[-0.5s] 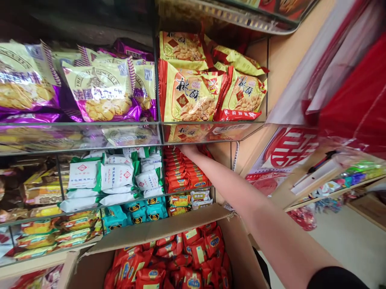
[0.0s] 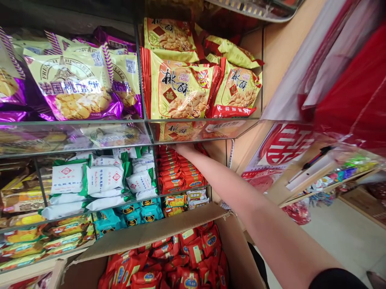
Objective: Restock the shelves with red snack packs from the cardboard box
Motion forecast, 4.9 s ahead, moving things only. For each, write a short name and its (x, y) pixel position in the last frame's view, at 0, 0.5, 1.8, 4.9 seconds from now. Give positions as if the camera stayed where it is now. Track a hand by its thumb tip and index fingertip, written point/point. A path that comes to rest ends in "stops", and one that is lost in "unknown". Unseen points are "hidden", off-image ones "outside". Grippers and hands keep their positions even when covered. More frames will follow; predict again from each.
red snack packs: hidden hidden (186, 285) (169, 149)
right hand: (167, 146)/(170, 135) outside/(160, 279) (201, 249)/(203, 268) (166, 151)/(171, 147)

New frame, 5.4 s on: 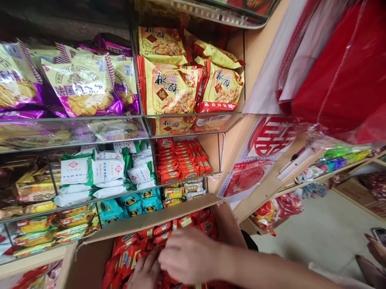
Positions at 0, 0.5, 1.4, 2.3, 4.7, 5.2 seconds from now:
red snack packs: hidden (159, 257) (178, 260) (178, 266) (166, 146) (166, 146)
right hand: (164, 258)/(163, 254) (165, 273)/(165, 248) (193, 233)/(195, 248) (193, 237)/(188, 234) (163, 233)/(161, 235) outside/(172, 285)

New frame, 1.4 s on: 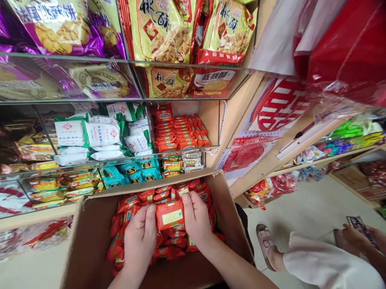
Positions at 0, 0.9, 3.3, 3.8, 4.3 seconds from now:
red snack packs: (170, 215) (168, 218) (163, 118) stops
left hand: (156, 208)/(160, 210) (178, 226)/(155, 193) unknown
right hand: (185, 195)/(186, 208) (184, 198)/(180, 197) (155, 192)/(154, 194) (172, 262)/(168, 238) (180, 241)/(172, 227)

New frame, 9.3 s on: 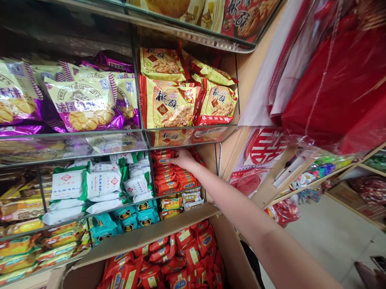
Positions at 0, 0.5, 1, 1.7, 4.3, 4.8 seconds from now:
red snack packs: hidden hidden hidden (176, 278) (162, 162) (162, 162)
right hand: (165, 161)/(170, 156) outside outside (188, 248)/(194, 266) unknown

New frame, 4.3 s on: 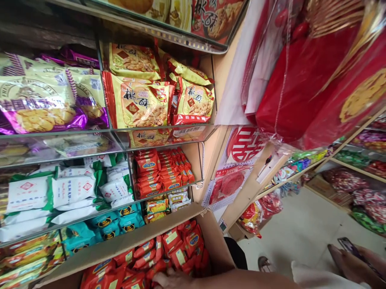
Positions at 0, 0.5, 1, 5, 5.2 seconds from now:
red snack packs: hidden hidden (157, 277) (147, 172) (147, 172)
red snack packs: hidden hidden hidden outside (151, 279)

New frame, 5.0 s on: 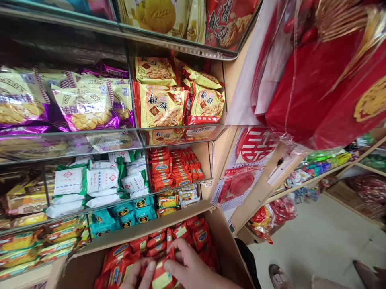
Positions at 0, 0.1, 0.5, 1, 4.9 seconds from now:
red snack packs: (162, 275) (164, 260) (171, 250) (171, 258) (159, 169)
right hand: (166, 261)/(165, 254) (172, 240)/(173, 244) (185, 222)/(180, 229) (186, 222)/(181, 229) (166, 172)/(167, 162)

